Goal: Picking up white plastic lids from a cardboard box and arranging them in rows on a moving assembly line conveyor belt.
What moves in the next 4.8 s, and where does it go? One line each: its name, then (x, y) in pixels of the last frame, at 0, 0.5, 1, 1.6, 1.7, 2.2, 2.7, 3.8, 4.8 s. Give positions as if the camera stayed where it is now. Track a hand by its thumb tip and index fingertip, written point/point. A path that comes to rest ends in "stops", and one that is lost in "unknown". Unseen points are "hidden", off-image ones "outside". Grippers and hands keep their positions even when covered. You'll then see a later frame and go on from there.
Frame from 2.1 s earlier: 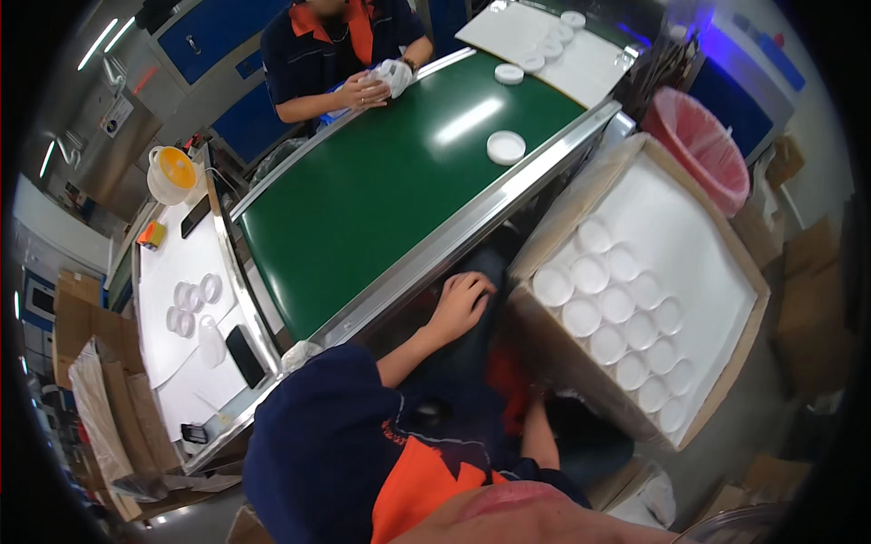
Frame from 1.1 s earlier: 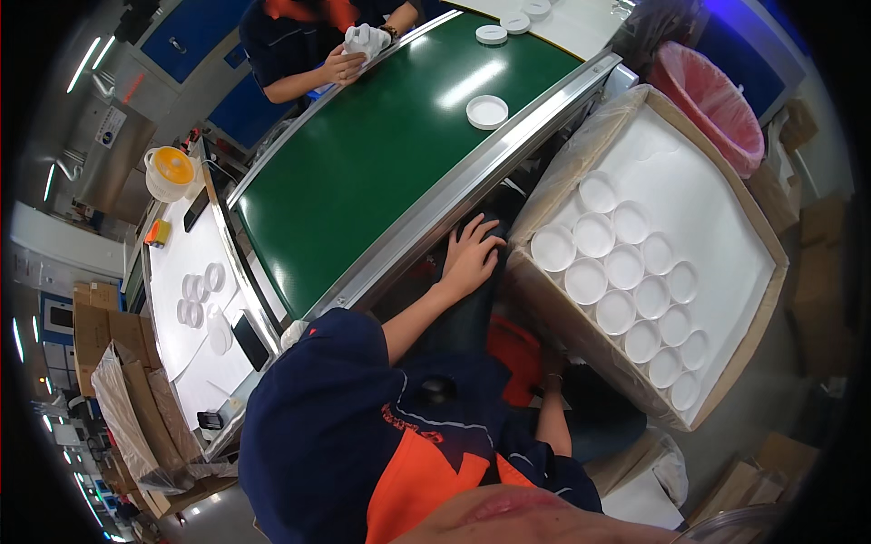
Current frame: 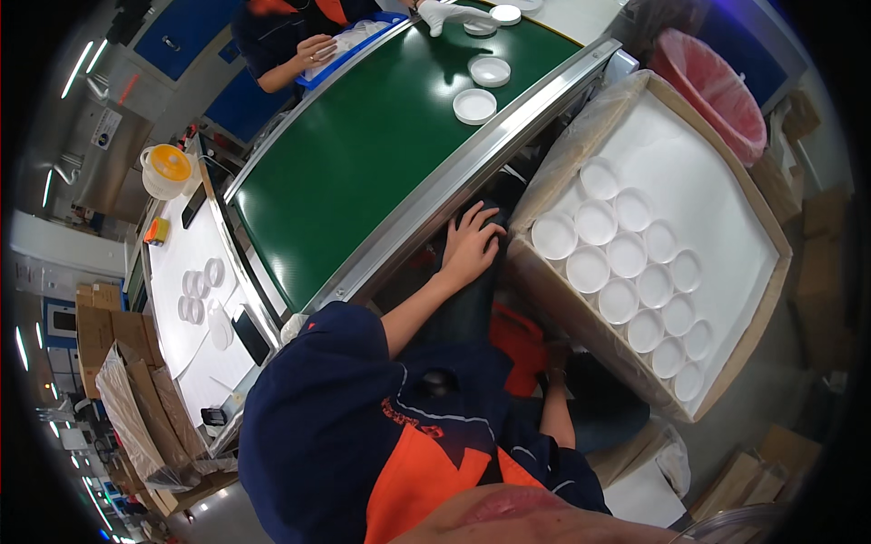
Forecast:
white plastic lid: (475, 106) (481, 109) (493, 78) (748, 359) (756, 368) (774, 413) (739, 323) (719, 349) (719, 349)
white plastic lid: (489, 69) (489, 69) (486, 56) (649, 239) (659, 245) (719, 300) (691, 283) hidden (687, 274)
white plastic lid: hidden hidden hidden hidden hidden hidden hidden (520, 100) (694, 290)
left hand: (496, 242)/(500, 235) (468, 104)/(475, 82) (487, 63)/(486, 60) (678, 238)/(714, 260) (690, 249)/(721, 268) (745, 316)/(754, 336) (733, 297)/(736, 287) (616, 316)/(632, 305) (676, 263)/(689, 249)
right hand: (554, 346)/(561, 343) (549, 346)/(555, 341) (543, 348)/(559, 330) (543, 336)/(550, 328) (542, 337)/(547, 332) (540, 324)/(541, 319) (536, 312)/(537, 305) (547, 334)/(552, 326) (543, 323)/(558, 319)

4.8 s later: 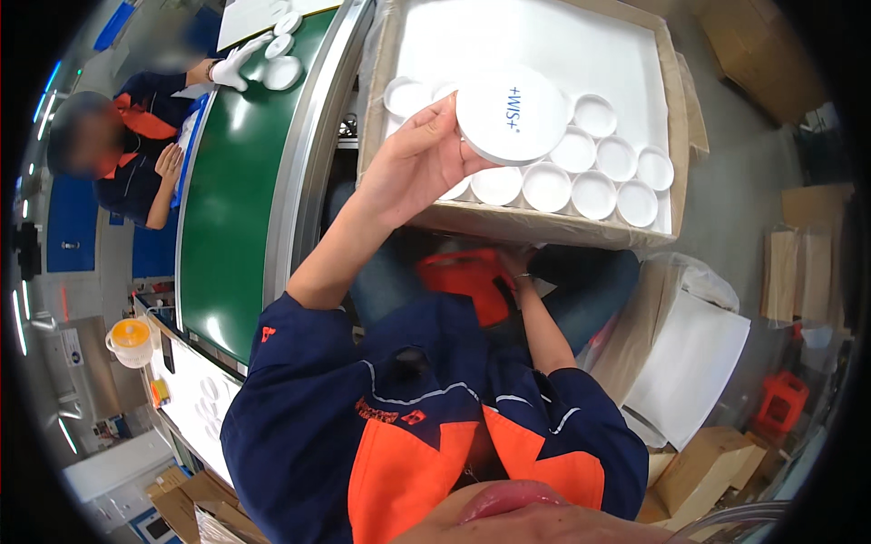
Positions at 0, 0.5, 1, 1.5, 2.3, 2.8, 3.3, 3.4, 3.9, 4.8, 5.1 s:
white plastic lid: (512, 114) (611, 133) (664, 125) (589, 117) stops
left hand: (448, 107)/(493, 83) (543, 111)/(570, 90) (659, 140)/(660, 135) (460, 166)/(466, 140) (462, 169)/(463, 153) (451, 171)/(454, 157) unknown
right hand: (503, 245)/(515, 232) (494, 245)/(495, 240) (500, 247)/(501, 246) (509, 249)/(517, 234) (532, 254)/(537, 245) (527, 255)/(532, 246) (533, 256)/(540, 248) (537, 255)/(544, 247) (536, 260)/(543, 252) (534, 256)/(541, 252) (531, 256)/(536, 252)

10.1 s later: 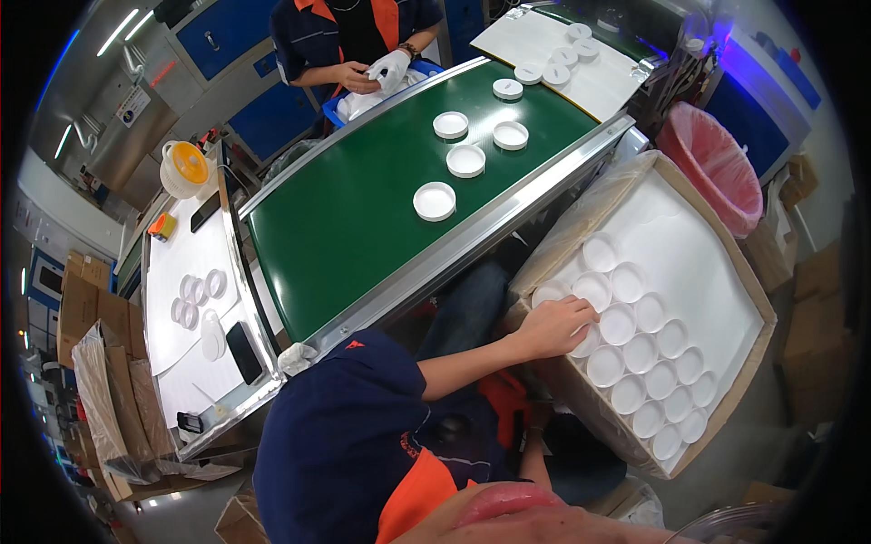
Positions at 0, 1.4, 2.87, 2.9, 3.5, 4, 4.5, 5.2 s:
white plastic lid: (434, 201) (434, 201) (434, 201) (434, 201) (434, 201) (399, 238) (386, 220) (377, 201)
white plastic lid: (465, 160) (465, 160) (465, 160) (465, 160) (465, 160) (434, 209) (382, 187) (352, 187)
white plastic lid: (450, 125) (450, 125) (450, 125) (450, 125) (450, 125) (450, 125) (450, 125) (387, 160)
right hand: (535, 405)/(544, 402) (541, 401)/(545, 403) (525, 402)/(532, 400) (522, 401)/(529, 399) (529, 399)/(537, 390) (537, 401)/(542, 399) (535, 404)/(541, 403) (528, 393)/(532, 389)

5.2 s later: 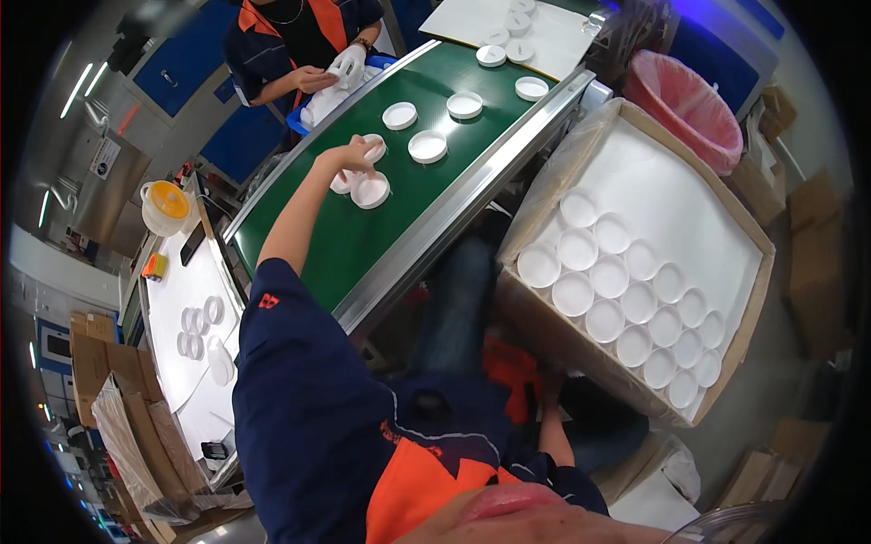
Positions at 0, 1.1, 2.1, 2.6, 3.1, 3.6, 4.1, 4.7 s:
white plastic lid: (370, 189) (597, 302) (678, 234) (645, 212) (657, 230) stops
white plastic lid: (343, 178) (534, 243) (652, 191) (611, 181) (624, 200) stops
white plastic lid: (370, 147) (603, 217) (673, 173) (642, 173) (656, 191) (619, 159) (626, 165) (626, 165)
white plastic lid: (427, 146) (427, 146) (427, 146) (427, 146) (427, 146) (427, 146) (427, 146) (397, 180)
white plastic lid: (399, 116) (399, 116) (399, 116) (399, 116) (399, 116) (399, 116) (399, 116) (377, 142)
left hand: (373, 179)/(383, 141) (501, 224)/(535, 205) (655, 195)/(658, 179) (628, 199)/(634, 188) (645, 224)/(650, 213) (619, 179)/(612, 170) (439, 158)/(436, 132) (403, 170)/(394, 137)
right hand: (549, 367)/(552, 363) (516, 358)/(517, 361) (532, 358)/(533, 364) (532, 356)/(532, 363) (536, 348)/(542, 350) (528, 357)/(532, 363) (527, 353)/(530, 357) (531, 359)/(534, 362)

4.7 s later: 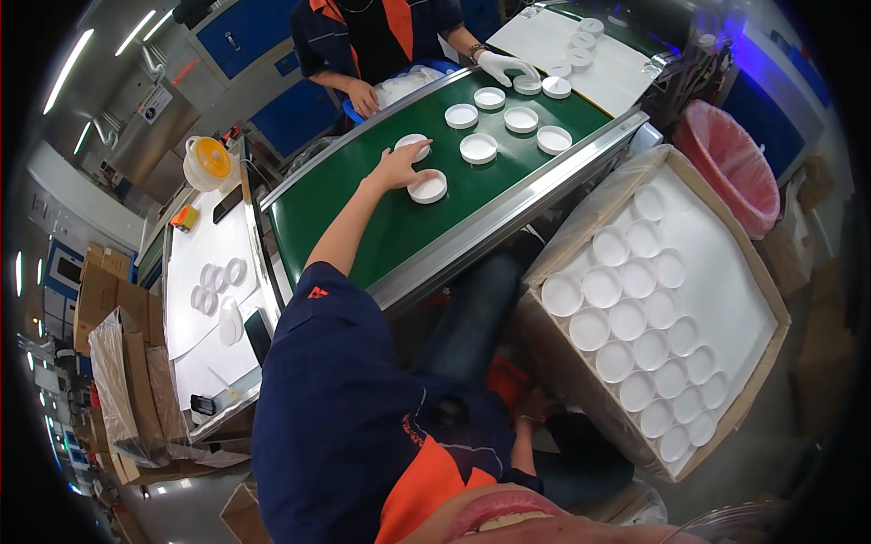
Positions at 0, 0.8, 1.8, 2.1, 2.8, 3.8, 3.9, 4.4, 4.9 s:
white plastic lid: (427, 186) (423, 181) (449, 188) (451, 187) (687, 375) (709, 389) (711, 389) (719, 317) (733, 336)
white plastic lid: (412, 147) (410, 156) (420, 166) (431, 164) (660, 296) (689, 315) (693, 315) (698, 280) (699, 312)
white plastic lid: (478, 148) (478, 148) (469, 155) (469, 154) (722, 311) (738, 331) (740, 332) (726, 279) (731, 297)
left hand: (434, 177)/(429, 144) (422, 169)/(440, 146) (454, 176)/(465, 157) (452, 169)/(449, 163) (665, 293)/(697, 314) (704, 323)/(721, 335) (708, 324)/(724, 337) (715, 294)/(716, 284) (719, 362)/(726, 341)

